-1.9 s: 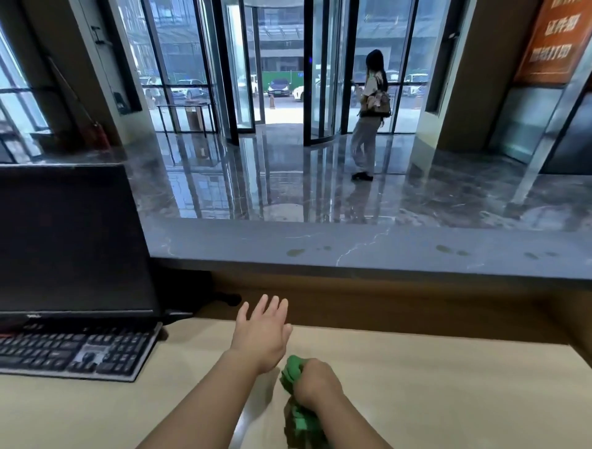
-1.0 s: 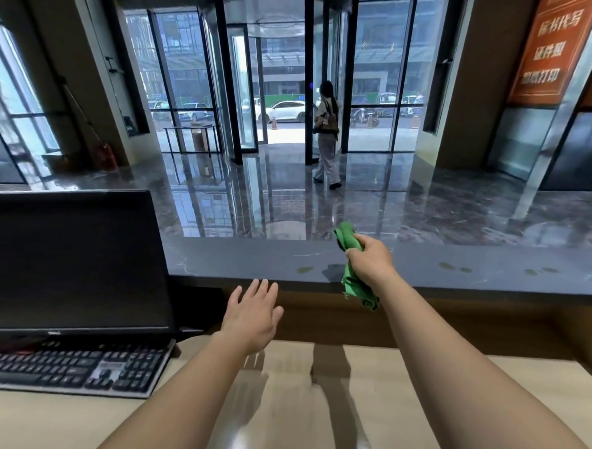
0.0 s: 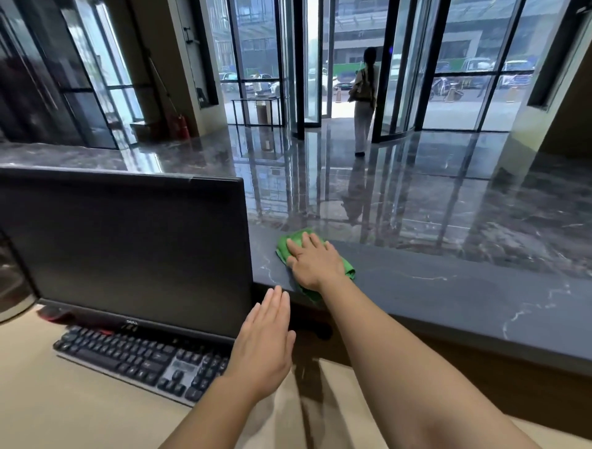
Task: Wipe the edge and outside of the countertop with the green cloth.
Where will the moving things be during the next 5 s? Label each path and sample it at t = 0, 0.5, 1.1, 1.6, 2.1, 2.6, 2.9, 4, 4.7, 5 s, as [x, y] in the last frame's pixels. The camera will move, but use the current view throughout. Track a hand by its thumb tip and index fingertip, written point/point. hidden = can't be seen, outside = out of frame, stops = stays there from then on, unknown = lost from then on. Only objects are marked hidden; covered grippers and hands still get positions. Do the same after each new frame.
green cloth: [313, 262] [335, 272] [293, 269] [324, 264] [349, 253] [514, 289] [446, 298] outside [530, 306] outside
left hand: [293, 319]/[286, 280] [307, 318]/[300, 279] [298, 315]/[291, 277] [311, 307]/[306, 272] [326, 306]/[322, 269] [374, 328]/[370, 288] [355, 335]/[351, 293] [457, 346]/[453, 305] [463, 349]/[454, 303] [459, 359]/[452, 311]
right hand: [292, 254]/[288, 237] [329, 263]/[304, 264] [284, 265]/[259, 265] [306, 257]/[289, 247] [331, 248]/[326, 231] [491, 274]/[488, 256] [416, 281]/[430, 259] [570, 294]/[571, 276] [506, 290]/[489, 266] [578, 306]/[571, 282]

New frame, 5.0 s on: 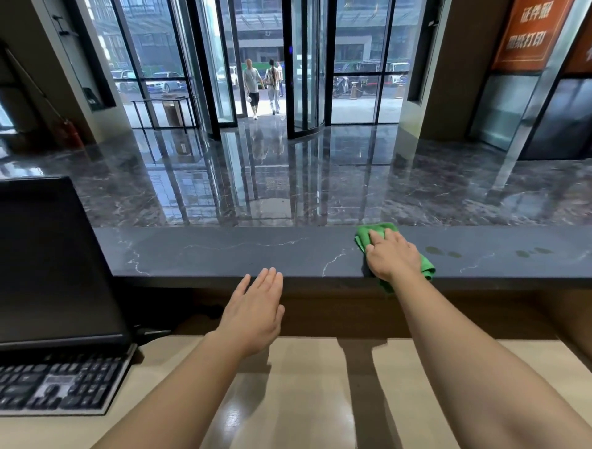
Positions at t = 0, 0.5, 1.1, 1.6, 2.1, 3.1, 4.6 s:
green cloth: [393, 254] [259, 260] [189, 271] [267, 272] [387, 276] [255, 273] [539, 262]
left hand: [283, 296]/[282, 263] [196, 317]/[189, 285] [167, 310]/[158, 274] [250, 309]/[234, 276] [375, 308]/[350, 275] [235, 307]/[228, 280] [419, 264]/[400, 245]
right hand: [372, 243]/[374, 228] [233, 255]/[238, 239] [180, 288]/[148, 275] [266, 300]/[232, 280] [386, 309]/[354, 268] [234, 285]/[216, 253] [511, 250]/[505, 238]

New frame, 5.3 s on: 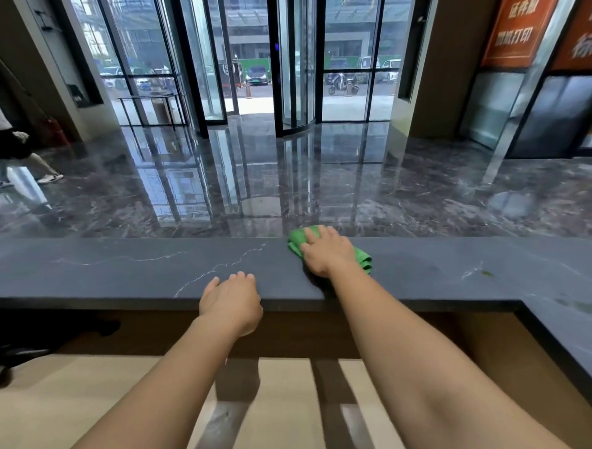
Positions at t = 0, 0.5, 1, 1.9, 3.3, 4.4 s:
green cloth: [328, 251] [362, 269] [306, 250] [397, 259] [475, 288] [261, 293]
left hand: [256, 290]/[251, 277] [259, 287]/[254, 278] [258, 295]/[252, 283] [371, 278]/[366, 271] [344, 289]/[348, 280] [213, 328]/[207, 275]
right hand: [306, 242]/[307, 226] [336, 255]/[344, 233] [283, 243]/[287, 225] [374, 250]/[374, 231] [449, 269]/[451, 249] [241, 310]/[216, 273]

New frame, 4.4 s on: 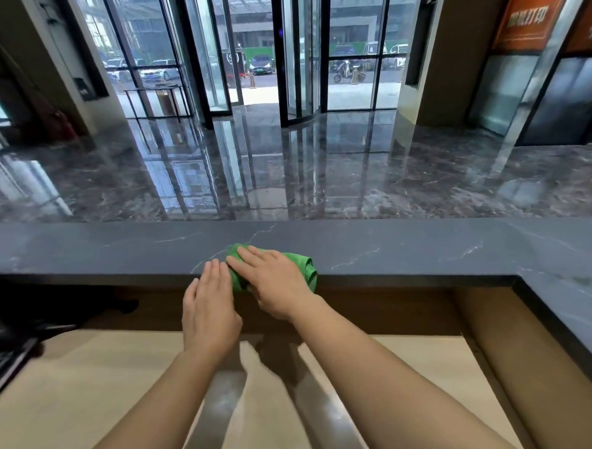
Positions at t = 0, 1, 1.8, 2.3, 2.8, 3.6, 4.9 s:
green cloth: [270, 269] [474, 275] [384, 276] [474, 259] [483, 266] outside [550, 269]
left hand: [227, 300]/[220, 251] [420, 306]/[442, 255] [335, 296]/[347, 249] [426, 274]/[436, 235] [456, 264]/[467, 244] [502, 267]/[513, 268] [503, 266]/[498, 253]
right hand: [252, 284]/[228, 251] [453, 300]/[452, 255] [353, 284]/[354, 254] [451, 252]/[466, 246] [474, 250]/[492, 231] outside [526, 244]/[526, 224]

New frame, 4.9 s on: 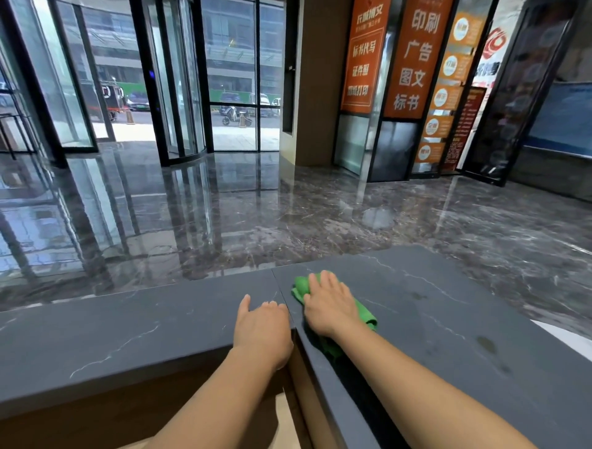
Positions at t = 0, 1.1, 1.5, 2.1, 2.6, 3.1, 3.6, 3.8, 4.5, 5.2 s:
green cloth: [331, 311] [340, 363] [398, 348] [402, 304] [401, 289] [372, 262] [385, 271] [349, 279] [441, 268] [475, 292]
left hand: [279, 323]/[283, 307] [285, 383]/[295, 323] [287, 416]/[301, 345] [371, 341]/[356, 308] [381, 329]/[367, 330] [385, 330]/[361, 328] [385, 338]/[357, 323] [390, 327]/[367, 328] [408, 327]/[394, 329] [409, 326]/[382, 332]
right hand: [309, 291]/[313, 270] [310, 347]/[308, 312] [383, 329]/[381, 305] [386, 292]/[378, 281] [385, 285]/[378, 273] [361, 258]/[357, 253] [367, 267]/[372, 251] [334, 276]/[328, 259] [432, 261]/[428, 251] [459, 281]/[455, 264]

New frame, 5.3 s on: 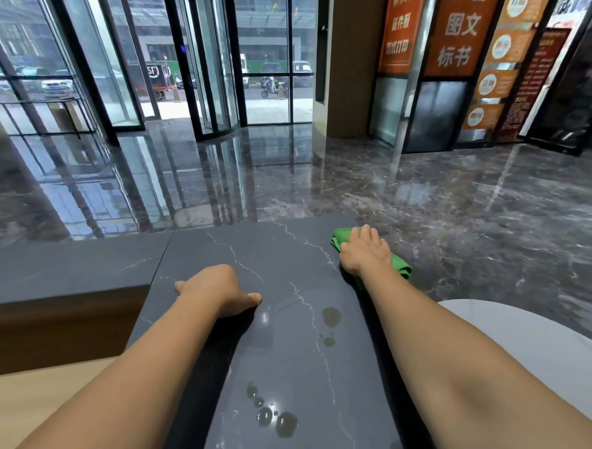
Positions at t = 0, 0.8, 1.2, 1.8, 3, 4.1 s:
green cloth: [369, 255] [367, 256] [304, 290] [371, 288] [404, 326] [438, 353]
left hand: [260, 292]/[230, 298] [215, 298]/[220, 281] [207, 314]/[208, 298] [226, 328]/[237, 310] [233, 347]/[245, 332] [279, 373]/[274, 359]
right hand: [349, 243]/[359, 226] [345, 247]/[352, 229] [276, 282]/[288, 255] [348, 279]/[355, 254] [374, 310]/[385, 281] [407, 334]/[424, 301]

